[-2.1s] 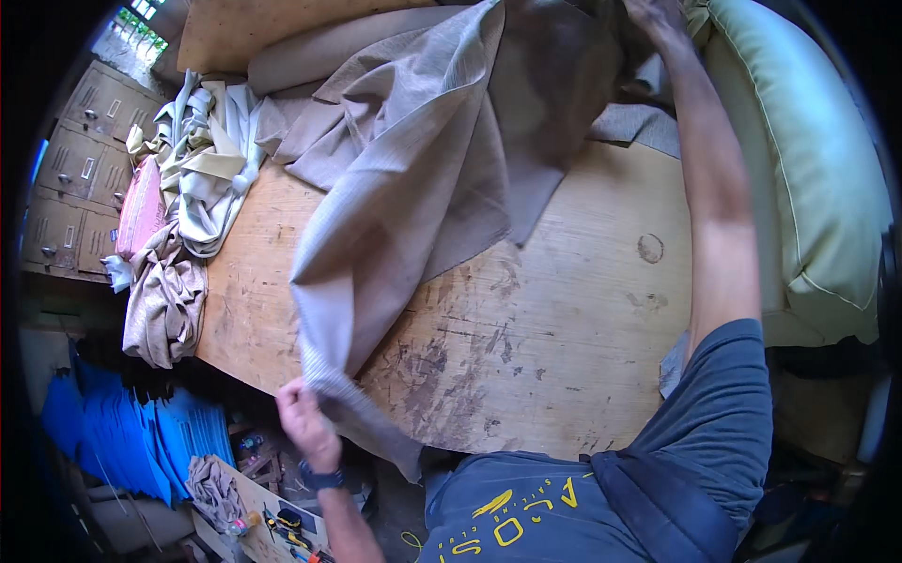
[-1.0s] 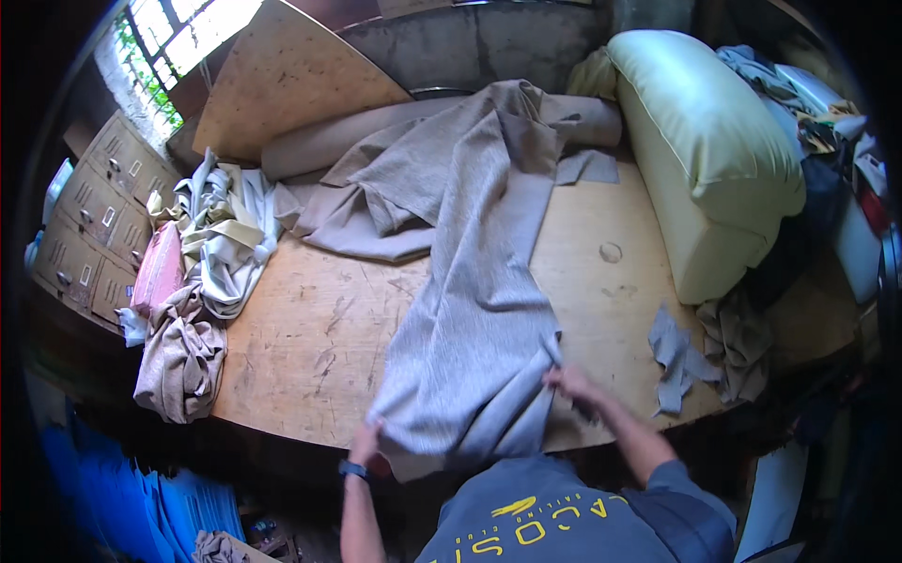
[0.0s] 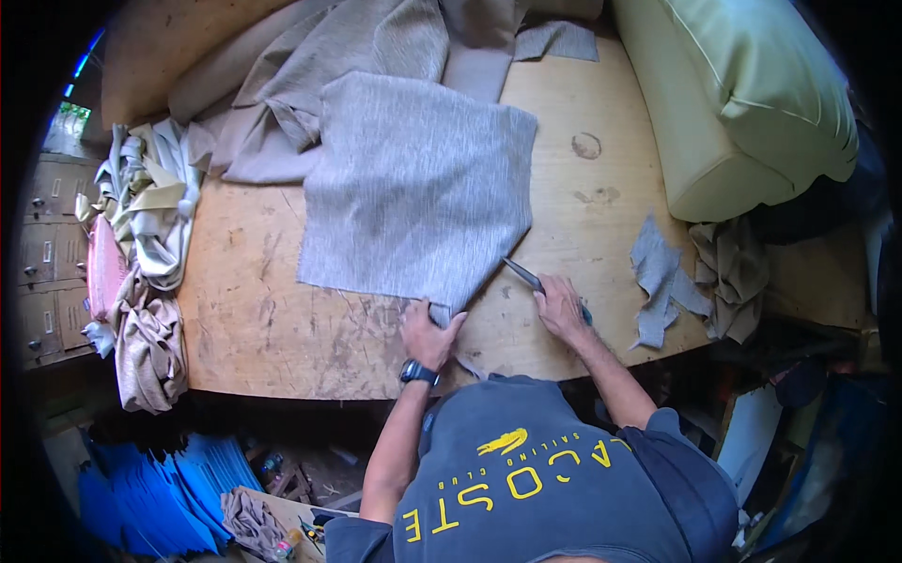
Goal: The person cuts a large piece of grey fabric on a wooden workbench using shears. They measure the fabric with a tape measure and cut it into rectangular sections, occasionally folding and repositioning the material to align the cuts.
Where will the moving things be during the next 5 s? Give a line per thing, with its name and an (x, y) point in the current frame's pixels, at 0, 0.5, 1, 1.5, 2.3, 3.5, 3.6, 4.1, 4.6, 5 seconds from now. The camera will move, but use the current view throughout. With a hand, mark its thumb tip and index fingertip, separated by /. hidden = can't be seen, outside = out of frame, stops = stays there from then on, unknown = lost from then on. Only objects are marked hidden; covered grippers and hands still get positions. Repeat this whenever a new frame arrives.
large grey fabric: (416, 183) (410, 202) (403, 183) (398, 228) (409, 245) (402, 226) (393, 227) (375, 224) stops
metal shears: (543, 287) (544, 297) (581, 333) (588, 286) (519, 358) (472, 335) (482, 338) (472, 376) (432, 383) (402, 360)
narrow grey fabric scrap: hidden hidden hidden hidden (463, 345) (471, 294) (470, 291) (422, 459) (429, 457) (429, 457)
left hand: (445, 312)/(425, 304) (461, 352)/(475, 369) (487, 311)/(487, 312) (454, 358)/(451, 361) (483, 374)/(476, 368) (488, 353)/(479, 354) (490, 352)/(480, 351) (425, 494)/(420, 503) (452, 476)/(453, 475) (410, 497)/(412, 497)
right hand: (538, 294)/(542, 280) (569, 331)/(569, 311) (586, 373)/(598, 373) (591, 313)/(602, 320) (543, 382)/(558, 365) (498, 348)/(514, 349) (500, 347)/(513, 344) (504, 391)/(514, 380) (455, 400)/(455, 374) (425, 376)/(430, 354)

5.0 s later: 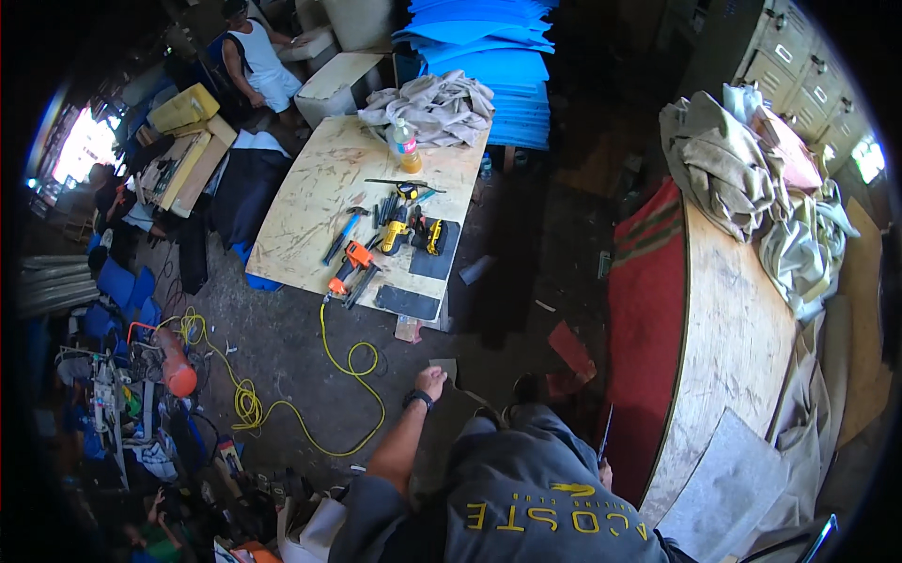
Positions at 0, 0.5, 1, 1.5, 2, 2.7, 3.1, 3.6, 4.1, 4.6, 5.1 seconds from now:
metal shears: (605, 439) (597, 402) (572, 455) (561, 430) (660, 434) (687, 434) (688, 506) outside outside stops
yellow and black tape measure: (407, 191) (407, 191) (392, 206) (480, 275) (627, 399) (678, 412) (709, 394) (720, 422) (688, 485) (723, 423) (735, 382)
left hand: (446, 374)/(440, 370) (420, 247)/(413, 246) (402, 209)/(401, 197) (498, 181)/(506, 185) (644, 387)/(638, 399) (673, 423)/(675, 415) (705, 405)/(702, 404) (718, 431)/(714, 427) (685, 492)/(681, 487) (717, 434)/(718, 429) (734, 390)/(734, 384)
right hand: (587, 460)/(596, 463) (581, 418)/(588, 434) (549, 473)/(559, 488) (537, 449)/(545, 454) (630, 423)/(630, 430) (669, 421)/(665, 431) (681, 487)/(678, 493) (624, 551)/(611, 561) (621, 561)/outside (615, 561)/outside outside

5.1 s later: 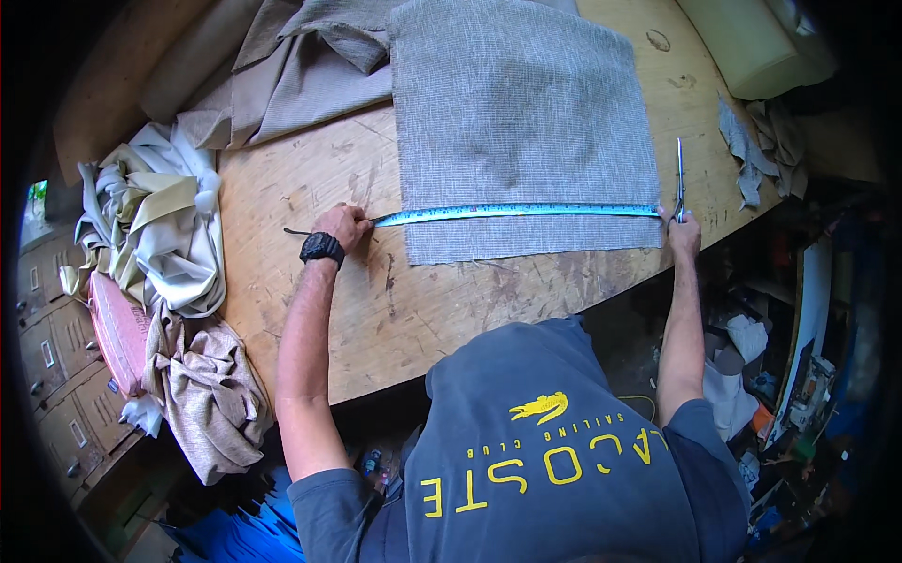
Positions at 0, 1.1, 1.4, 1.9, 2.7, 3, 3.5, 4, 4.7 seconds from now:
large grey fabric: (519, 127) (530, 167) (529, 171) (537, 171) stops
metal shears: (679, 186) (676, 200) (696, 227) (578, 313) (528, 339) (558, 358) (566, 363) (557, 340) (556, 341)
yellow and black tape measure: (358, 225) (435, 303) (418, 340) (384, 344) (437, 317) (424, 328) (428, 325) (426, 325) (436, 339)
left hand: (368, 223)/(361, 222) (442, 289)/(435, 293) (430, 336)/(423, 336) (395, 339)/(387, 339) (450, 314)/(440, 313) (435, 325)/(426, 324) (439, 323)/(428, 324) (436, 323)/(426, 326) (437, 308)/(445, 314)
right hand: (661, 209)/(674, 227) (668, 240)/(673, 233) (678, 255)/(689, 262) (570, 345)/(577, 347) (530, 378)/(550, 374) (555, 398)/(571, 394) (561, 398)/(571, 408) (550, 377)/(561, 377) (549, 370)/(559, 379)

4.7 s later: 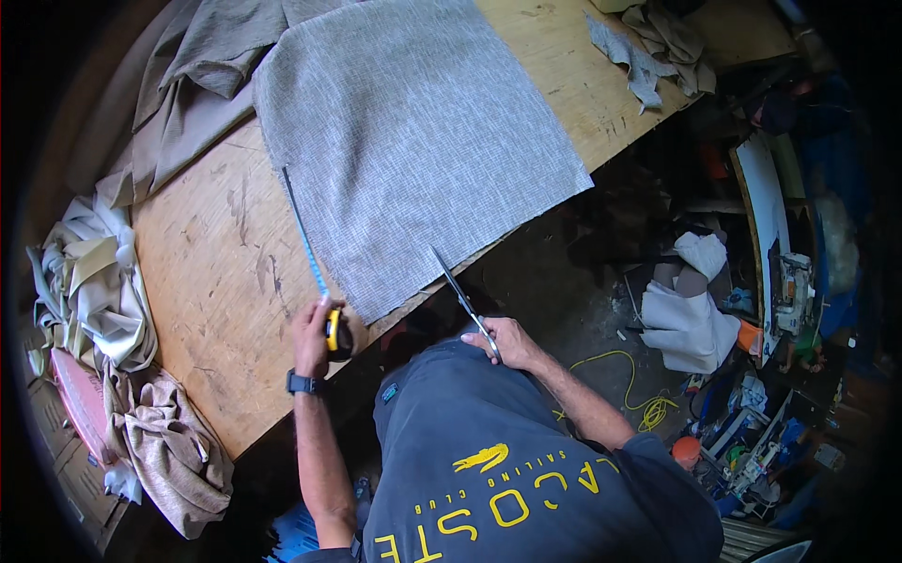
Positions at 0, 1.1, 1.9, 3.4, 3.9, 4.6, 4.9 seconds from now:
metal shears: (465, 303) (432, 245) (495, 261) (549, 268) (542, 255) (525, 219) (524, 217)
yellow and black tape measure: (337, 332) (359, 324) (372, 297) (390, 264) (388, 265) (367, 280) (369, 282)
left hand: (327, 299)/(341, 305) (350, 293)/(362, 300) (385, 279)/(379, 286) (400, 257)/(389, 263) (398, 256)/(389, 262) (366, 247)/(375, 260) (367, 249)/(375, 266)
right hand: (465, 336)/(483, 344) (430, 273)/(456, 290) (498, 299)/(518, 307) (550, 303)/(567, 311) (545, 290)/(564, 301) (526, 249)/(547, 264) (524, 246)/(546, 260)

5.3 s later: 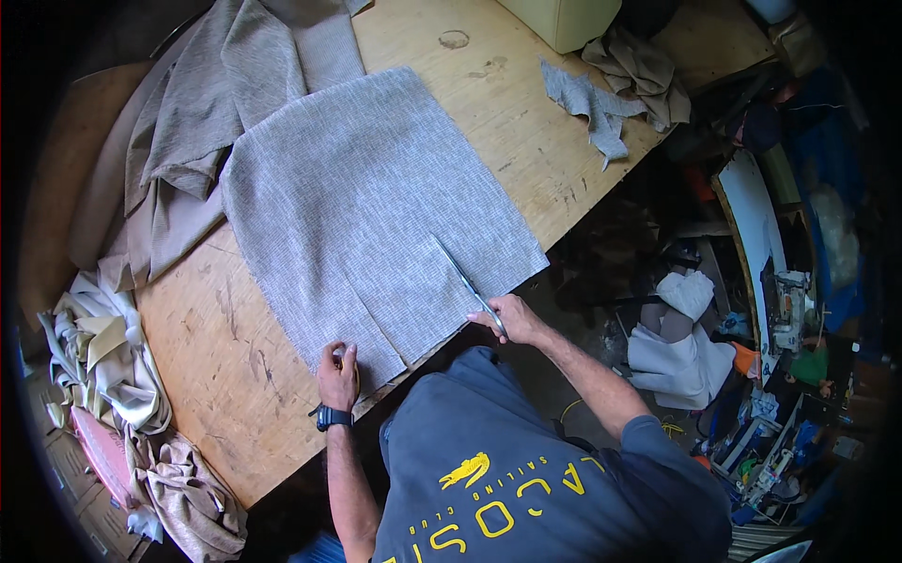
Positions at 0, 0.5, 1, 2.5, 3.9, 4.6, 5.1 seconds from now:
large grey fabric: (374, 225) (374, 225) (369, 223) (356, 180) (338, 152) (262, 159) (318, 192)
metal shears: (471, 287) (461, 268) (506, 202) hidden (512, 168) stops
yellow and black tape measure: (342, 366) (334, 384) hidden hidden (279, 409) stops
left hand: (351, 349)/(341, 347) (346, 373)/(328, 359) (334, 365)/(331, 364) (241, 254)/(255, 258) (277, 184)/(282, 188) (79, 138)/(77, 145) (158, 243)/(156, 244)
right hand: (468, 316)/(495, 326) (468, 303)/(496, 306) (533, 236)/(535, 221) (446, 124)/(450, 125) (383, 73)/(394, 75) outside (402, 118)/(411, 100)

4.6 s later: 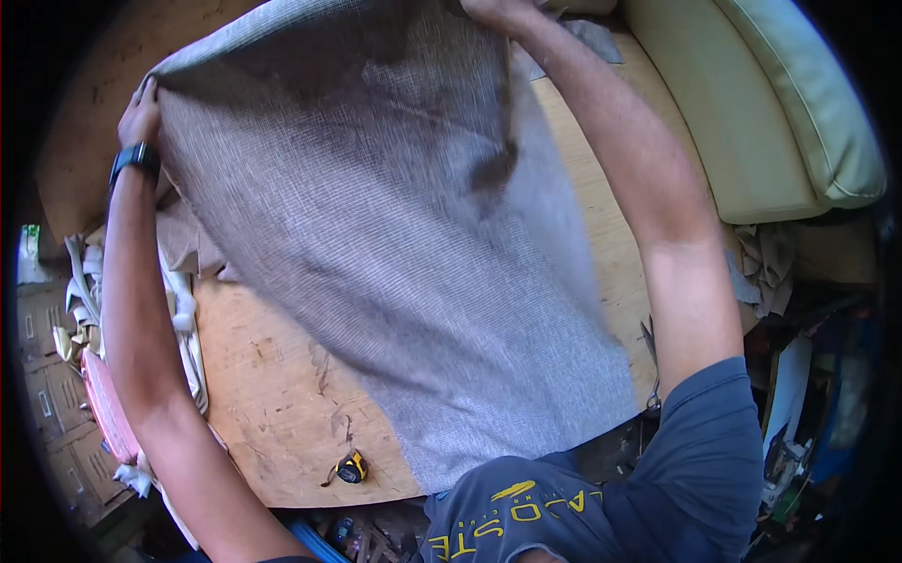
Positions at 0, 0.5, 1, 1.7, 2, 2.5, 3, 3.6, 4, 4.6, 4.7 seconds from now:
large grey fabric: (423, 225) (464, 275) (481, 324) (474, 311) (472, 324) (473, 363) (476, 346) (470, 336) (469, 326) (467, 308) (465, 303)
metal shears: (653, 366) (653, 363) (654, 360) (661, 375) (631, 455) (515, 516) (504, 509) (505, 517) (500, 509) (488, 491) (488, 491)
left hand: (168, 69)/(165, 73) (254, 253)/(248, 245) (410, 465)/(402, 465) (449, 466)/(437, 457) (444, 485)/(447, 479) (455, 525)/(455, 510) (454, 525)/(453, 512) (456, 525)/(455, 512) (457, 522)/(454, 511) (459, 513)/(456, 502) (458, 510)/(455, 501)
right hand: outside (581, 244)/(594, 223) (640, 344)/(657, 327) (657, 378)/(669, 367) (618, 443)/(623, 447) (515, 525)/(524, 518) (496, 511)/(507, 501) (497, 517)/(511, 512) (491, 504)/(506, 503) (479, 484)/(494, 484) (479, 485)/(494, 486)

